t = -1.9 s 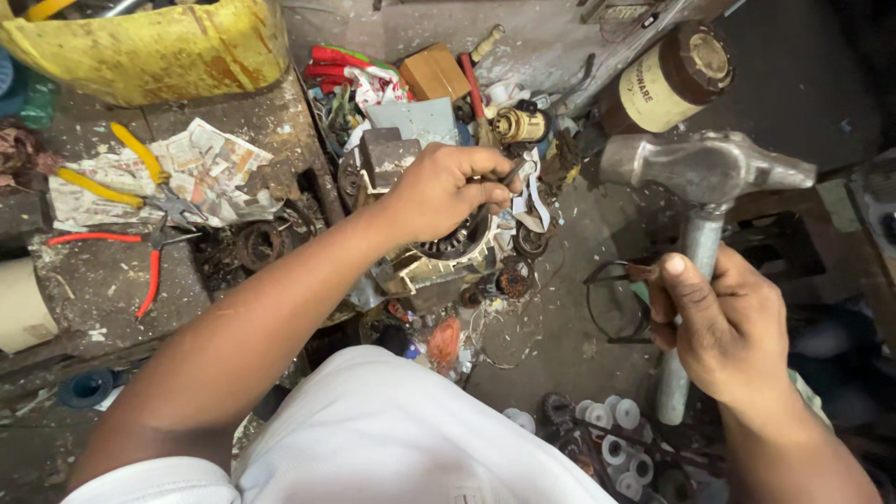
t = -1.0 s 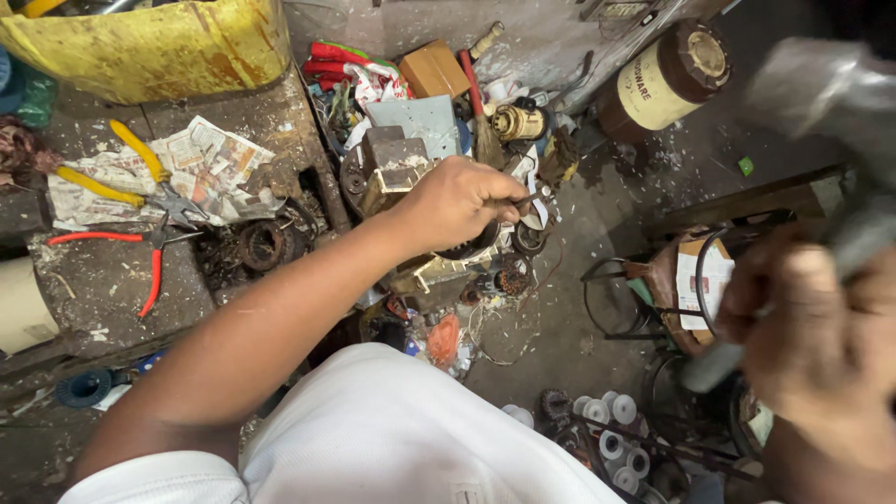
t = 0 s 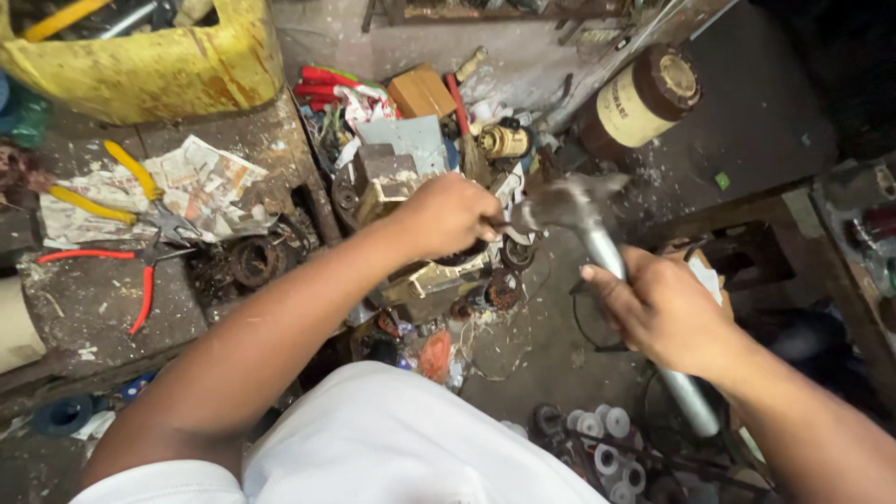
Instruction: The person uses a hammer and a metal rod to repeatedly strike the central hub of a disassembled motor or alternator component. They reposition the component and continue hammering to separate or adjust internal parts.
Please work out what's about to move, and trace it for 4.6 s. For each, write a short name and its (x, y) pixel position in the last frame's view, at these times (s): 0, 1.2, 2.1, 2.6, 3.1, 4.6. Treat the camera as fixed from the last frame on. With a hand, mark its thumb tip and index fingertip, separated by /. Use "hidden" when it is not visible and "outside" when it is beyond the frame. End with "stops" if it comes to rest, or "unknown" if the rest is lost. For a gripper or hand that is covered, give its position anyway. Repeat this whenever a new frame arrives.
ball-peen hammer with metal handle: (605, 255) (691, 265) (655, 242) (708, 226) (848, 180) (724, 214)
thin metal rod: (496, 224) (505, 196) (508, 215) (506, 219) (504, 221) (491, 221)
left hand: (496, 237)/(497, 224) (494, 213)/(505, 206) (507, 223)/(517, 222) (504, 230)/(512, 217) (503, 234)/(505, 222) (491, 246)/(494, 229)
right hand: (615, 266)/(626, 275) (676, 293)/(661, 301) (654, 263)/(663, 284) (691, 246)/(691, 265) (803, 208)/(762, 237) (650, 233)/(670, 259)

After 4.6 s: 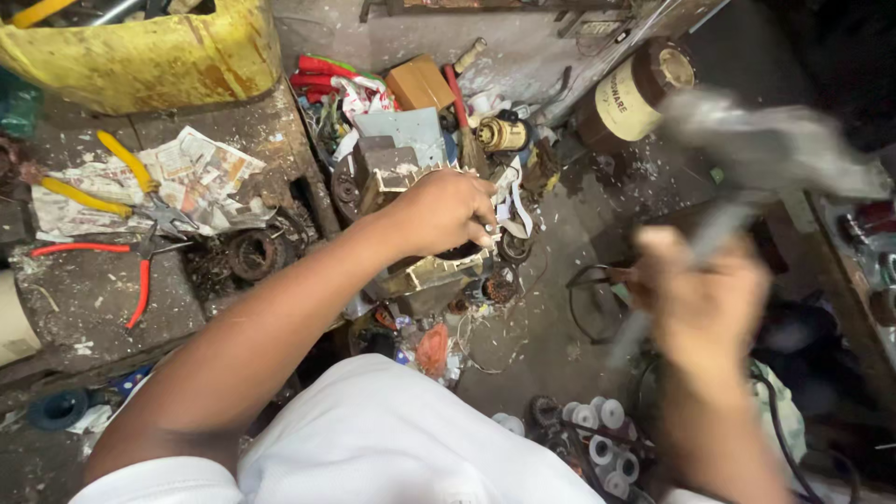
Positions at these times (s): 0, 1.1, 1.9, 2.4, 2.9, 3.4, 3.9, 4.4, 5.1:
ball-peen hammer with metal handle: (728, 217) (556, 215) (539, 221) (536, 210) (551, 189) (594, 141) (782, 50) (600, 116) (685, 130)
thin metal rod: (490, 221) hidden (423, 159) (433, 150) (444, 179) (441, 186) (446, 182) (448, 185) (433, 191)
finned motor housing with stator: (437, 245) (458, 214) (445, 221) (442, 218) (447, 225) stops
left hand: (490, 246)/(494, 229) (657, 381)/(656, 342) (421, 158)/(419, 147) (442, 151)/(431, 145) (445, 170)/(452, 174) (435, 179)/(446, 174) (434, 183)/(448, 172) (438, 188)/(451, 184) (429, 198)/(431, 195)
right hand: (652, 236)/(672, 262) (504, 234)/(518, 198) (486, 247)/(508, 218) (486, 242)/(507, 218) (542, 210)/(541, 210) (590, 174)/(607, 186) (673, 92)/(664, 115) (584, 158)/(589, 170) (647, 163)/(658, 170)

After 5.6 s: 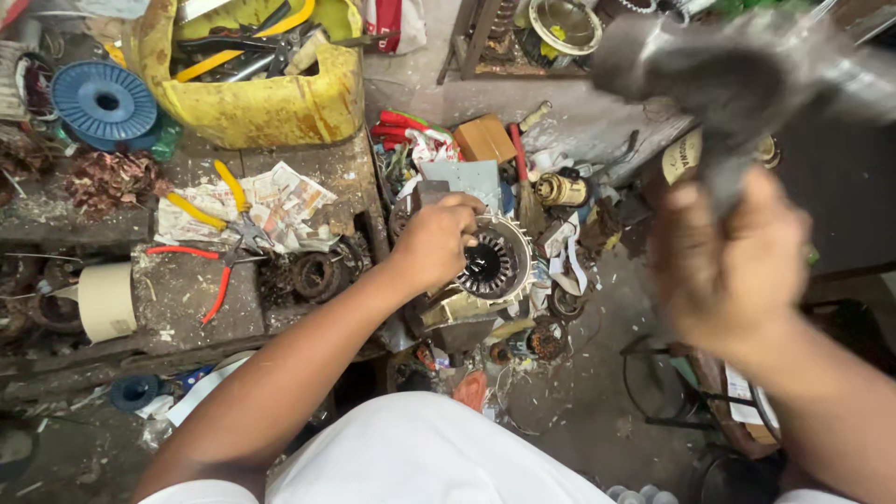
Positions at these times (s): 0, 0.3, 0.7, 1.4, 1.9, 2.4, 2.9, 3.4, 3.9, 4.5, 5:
ball-peen hammer with metal handle: (725, 157) (694, 173) (563, 233) (545, 239) (553, 236) (589, 270) (572, 259) (575, 234) (538, 252) stops
thin metal rod: (472, 231) (466, 223) (465, 237) (459, 218) (475, 227) (493, 233) (495, 231) (495, 209) (508, 226) (491, 223) hidden
finned motor housing with stator: (482, 263) (482, 263) (482, 263) (470, 263) (476, 263) (495, 262) (491, 262) (496, 251) (491, 272) (477, 275) (477, 258)
left hand: (463, 246)/(462, 238) (458, 242)/(456, 238) (460, 239)/(458, 233) (465, 217)/(462, 205) (476, 229)/(480, 221) (490, 238)/(495, 230) (497, 235)/(505, 228) (499, 216)/(506, 209) (521, 236)/(518, 224) (500, 224)/(492, 202) (210, 214)/(212, 209)
right hand: (647, 181)/(643, 199) (670, 227)/(688, 230) (552, 250)/(578, 264) (506, 266)/(520, 232) (509, 260)/(529, 230) (530, 277)/(569, 265) (527, 271)/(556, 257) (535, 264)/(558, 233) (481, 302)/(529, 240) (479, 296)/(528, 243) (479, 296)/(529, 254)

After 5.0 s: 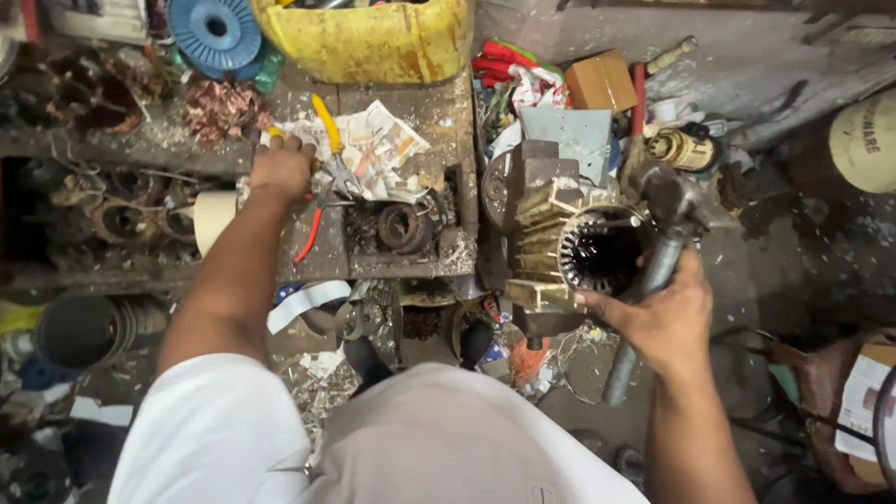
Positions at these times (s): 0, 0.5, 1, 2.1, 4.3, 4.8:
ball-peen hammer with metal handle: (664, 262) (666, 257) (664, 261) (666, 263) (641, 244) (670, 279)
finned motor housing with stator: (588, 252) (583, 247) (587, 257) (600, 262) (592, 251) (615, 275)
yellow-handled pliers: (322, 151) (323, 135) (340, 161) (474, 205) (512, 188) (528, 217)
left hand: (305, 162)/(307, 157) (308, 142)/(315, 135) (342, 223)/(337, 192) (450, 249)/(478, 217) (503, 247)/(529, 222) (506, 274)/(536, 245)
right hand: (584, 295)/(654, 255) (587, 291)/(657, 257) (582, 296)/(663, 242) (589, 296)/(673, 248) (604, 285)/(662, 230) (639, 312)/(670, 281)

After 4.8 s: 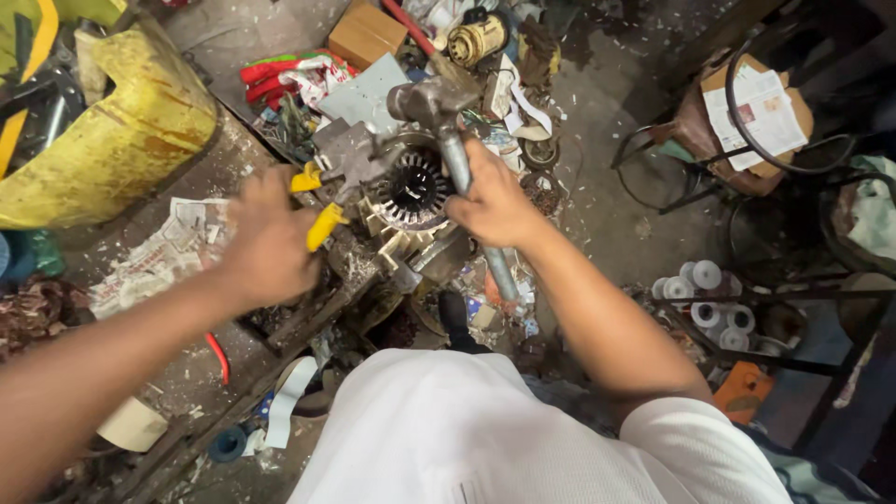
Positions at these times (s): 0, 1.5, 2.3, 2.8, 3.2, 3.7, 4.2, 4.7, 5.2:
ball-peen hammer with metal handle: (455, 161) (445, 139) (659, 77) (649, 140) (589, 119) (532, 99) (495, 101) (558, 115) (553, 118)
thin metal rod: hidden (333, 176) (543, 103) (538, 174) (538, 192) (521, 168) (500, 165) (548, 168) (528, 173)
finned motor housing with stator: (412, 189) (397, 193) (397, 193) (397, 193) (397, 193) (415, 202) (425, 195) (404, 185) (432, 180)
yellow-handled pliers: (325, 193) (353, 204) (250, 253) (21, 109) stops
left hand: (308, 255)/(316, 214) (345, 302)/(349, 257) (250, 318)/(243, 289) (201, 89)/(168, 96) unknown
right hand: (454, 204)/(456, 162) (407, 173)/(423, 143) (588, 67)/(630, 69) (591, 142)/(617, 157) (559, 152)/(588, 155) (498, 119)/(514, 104) (474, 132)/(483, 114) (530, 140)/(542, 125) (515, 139)/(534, 122)

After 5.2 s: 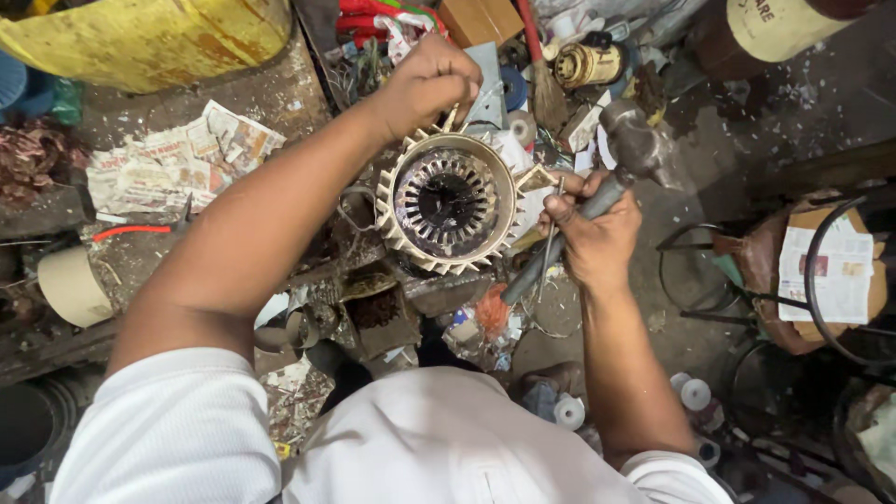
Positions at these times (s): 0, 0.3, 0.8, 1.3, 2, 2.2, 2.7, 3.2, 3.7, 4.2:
ball-peen hammer with metal handle: (602, 196) (592, 216) (583, 257) (564, 262) (552, 282) (615, 299) (583, 305) (590, 326) (655, 327) (646, 286)
thin metal rod: (550, 241) hidden hidden hidden hidden hidden (492, 288) (380, 142) (422, 145) (469, 321)
finned motor housing with stator: (448, 200) (460, 210) (453, 220) (448, 226) (422, 226) (406, 232) stops
left hand: (468, 94)/(456, 112) (508, 114)/(494, 122) (517, 145)/(501, 149) (449, 308)/(386, 196) (450, 286)/(364, 210) (440, 300)/(375, 202) (487, 322)/(485, 290) (382, 142)/(395, 128) (426, 157)/(438, 150) (419, 294)/(449, 292)
right hand: (553, 199)/(581, 190) (540, 213)/(565, 215) (534, 244)/(551, 244) (527, 245)/(545, 253) (518, 279)/(535, 277) (564, 276)/(594, 275) (512, 287)/(543, 294) (568, 316)/(569, 318) (620, 339)/(627, 367) (557, 345)/(581, 336)

